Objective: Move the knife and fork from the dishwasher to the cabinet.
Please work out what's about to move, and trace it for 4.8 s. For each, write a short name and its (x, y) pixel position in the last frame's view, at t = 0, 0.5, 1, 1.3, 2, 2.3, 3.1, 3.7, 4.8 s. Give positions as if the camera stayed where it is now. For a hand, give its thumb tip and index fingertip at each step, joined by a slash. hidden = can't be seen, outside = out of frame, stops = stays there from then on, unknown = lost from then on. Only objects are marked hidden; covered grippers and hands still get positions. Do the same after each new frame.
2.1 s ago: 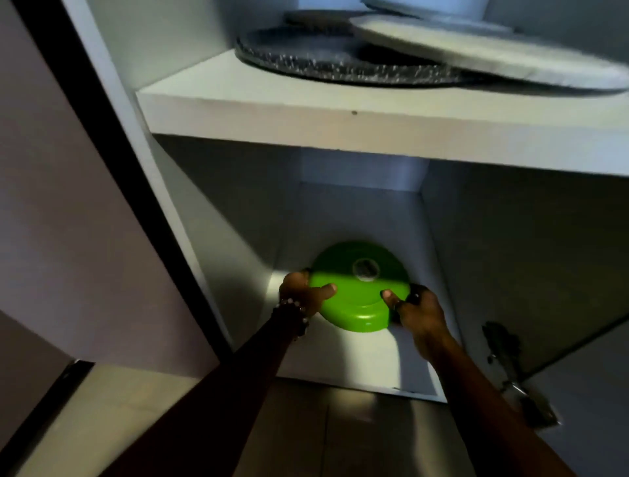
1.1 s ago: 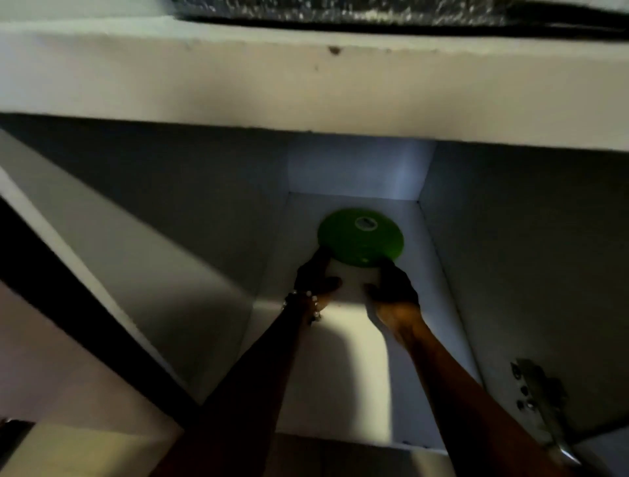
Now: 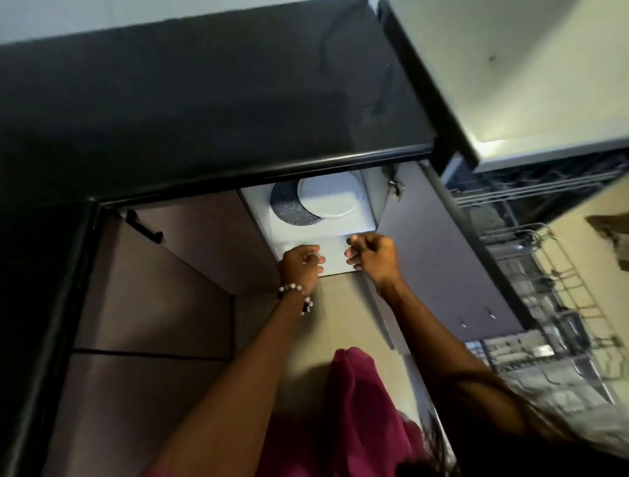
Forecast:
silver table knife: hidden hidden hidden hidden hidden hidden (540, 343) outside (304, 283)
silver table knife: hidden hidden hidden hidden (528, 346) (523, 348) (569, 355) outside (331, 289)
left hand: (313, 259)/(318, 253) (484, 221)/(491, 215) outside (595, 339)/(592, 336) (512, 341)/(509, 341) (519, 341)/(507, 337) (539, 341)/(542, 346) outside (307, 291)/(310, 292)
right hand: (357, 242)/(348, 248) (586, 267)/(561, 271) outside outside (523, 349)/(517, 352) (520, 347)/(515, 350) (572, 353)/(567, 355) outside (335, 300)/(325, 298)

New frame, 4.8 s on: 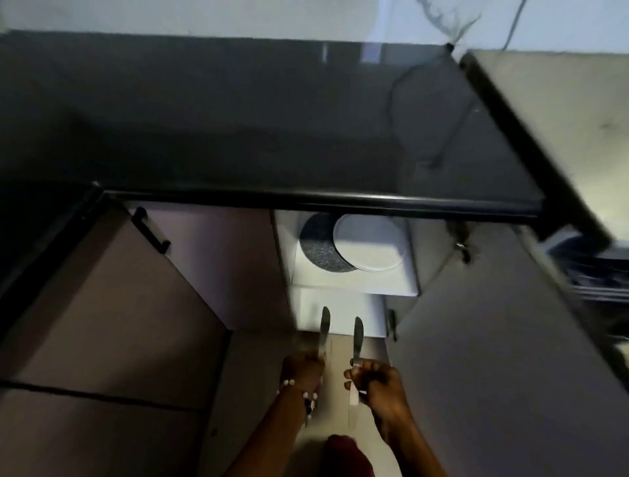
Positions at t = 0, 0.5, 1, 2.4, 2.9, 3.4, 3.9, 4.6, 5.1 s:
silver table knife: (322, 346) (319, 315) (317, 293) stops
silver table knife: (356, 364) (333, 323) (325, 297) (327, 299) stops
left hand: (323, 357)/(327, 361) (319, 319)/(321, 320) (316, 295)/(315, 295) (312, 297)/(311, 293) (316, 322)/(320, 318) (356, 340)/(366, 330) outside outside outside
right hand: (358, 381)/(347, 375) (332, 326)/(332, 327) (324, 298)/(324, 299) (329, 303)/(331, 301) (338, 321)/(340, 323) (403, 344)/(395, 341) outside outside outside

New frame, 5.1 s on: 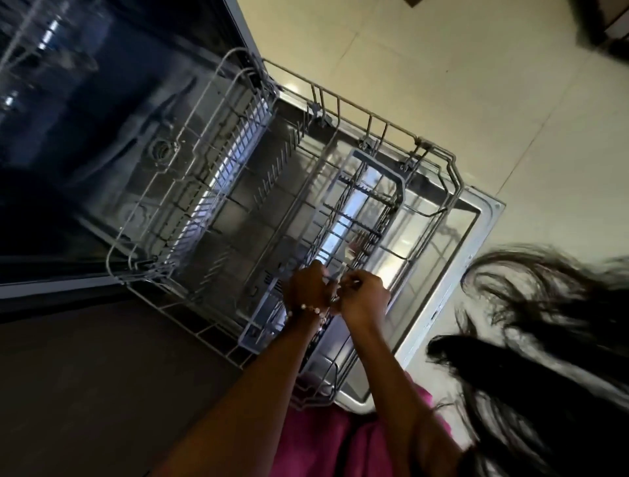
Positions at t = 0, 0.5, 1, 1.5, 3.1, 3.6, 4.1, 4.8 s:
silver fork: hidden (331, 280) (278, 301) hidden hidden (80, 321) (78, 323) (47, 351)
silver fork: hidden (339, 282) (319, 306) hidden (105, 309) (93, 297) (93, 301) (64, 330)
left hand: (337, 273)/(328, 273) (332, 287)/(328, 287) (291, 327)/(286, 325) unknown
right hand: (344, 290)/(335, 281) (342, 277)/(336, 273) (308, 291)/(306, 315) unknown

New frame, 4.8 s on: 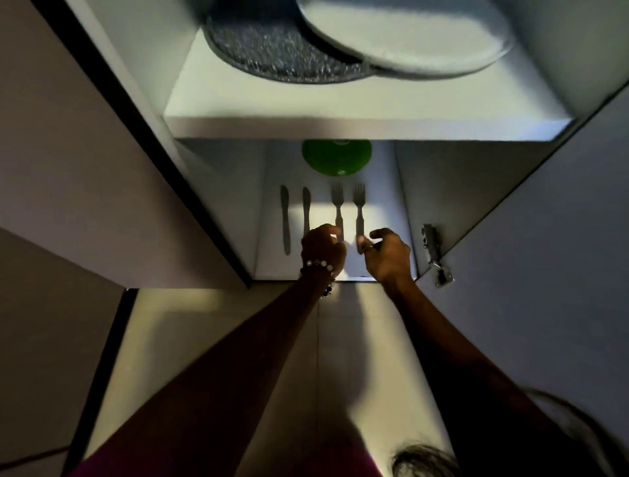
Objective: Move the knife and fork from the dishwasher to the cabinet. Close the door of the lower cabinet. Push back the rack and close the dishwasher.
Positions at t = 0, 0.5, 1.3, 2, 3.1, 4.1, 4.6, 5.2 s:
mauve cabinet door with black handle: (545, 270) (545, 270) (626, 305) (428, 253) (423, 178) (287, 174) stops
left hand: (342, 240)/(339, 237) (286, 170)/(333, 165) unknown
right hand: (360, 235)/(370, 234) (468, 208)/(442, 203) unknown

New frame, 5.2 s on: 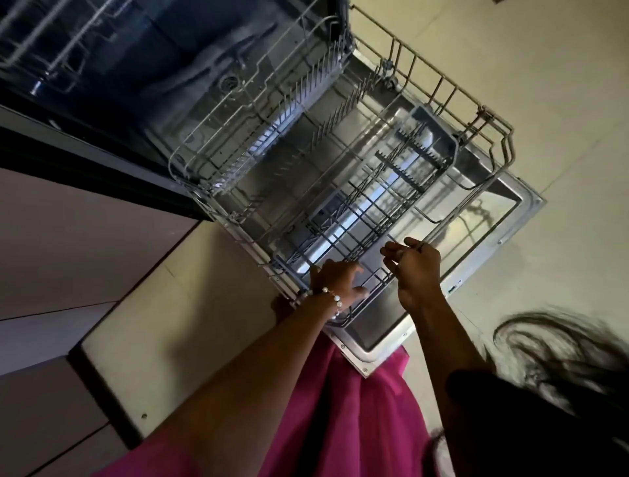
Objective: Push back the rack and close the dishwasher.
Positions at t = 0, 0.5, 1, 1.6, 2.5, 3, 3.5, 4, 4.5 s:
wire dishwasher rack with cutlery basket: (339, 172) (283, 111) (227, 57) (217, 51) (235, 78) stops
stainless steel dishwasher door: (369, 207) (369, 207) (369, 207) (369, 207) (369, 207) (374, 219) (383, 214) (390, 100) outside
left hand: (369, 291)/(361, 268) (306, 224)/(287, 213) (226, 146)/(218, 140) (210, 127)/(201, 113) (327, 297)/(319, 302) (344, 315)/(333, 310) (323, 337)/(322, 338) (181, 416)/(164, 320) outside
right hand: (403, 257)/(403, 241) (313, 176)/(310, 171) (240, 99)/(228, 90) (228, 86)/(218, 77) (412, 291)/(418, 287) (402, 304)/(403, 303) (432, 312)/(422, 323) (322, 191)/(342, 217) outside

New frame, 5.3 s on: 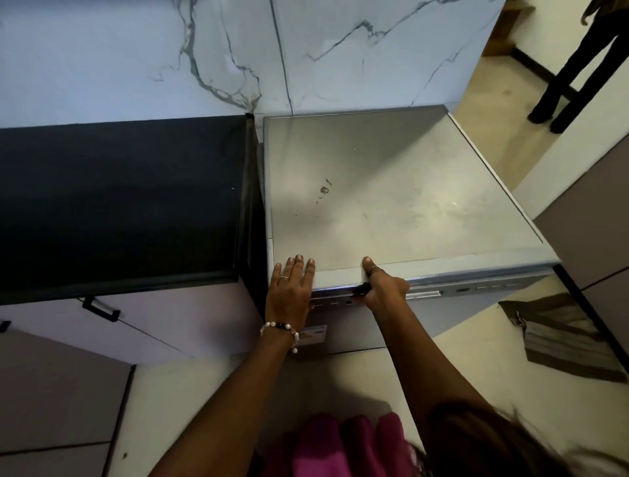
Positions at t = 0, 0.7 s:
left hand: (302, 318)/(305, 272) (316, 292)/(313, 267)
right hand: (359, 256)/(378, 274) (359, 273)/(369, 293)

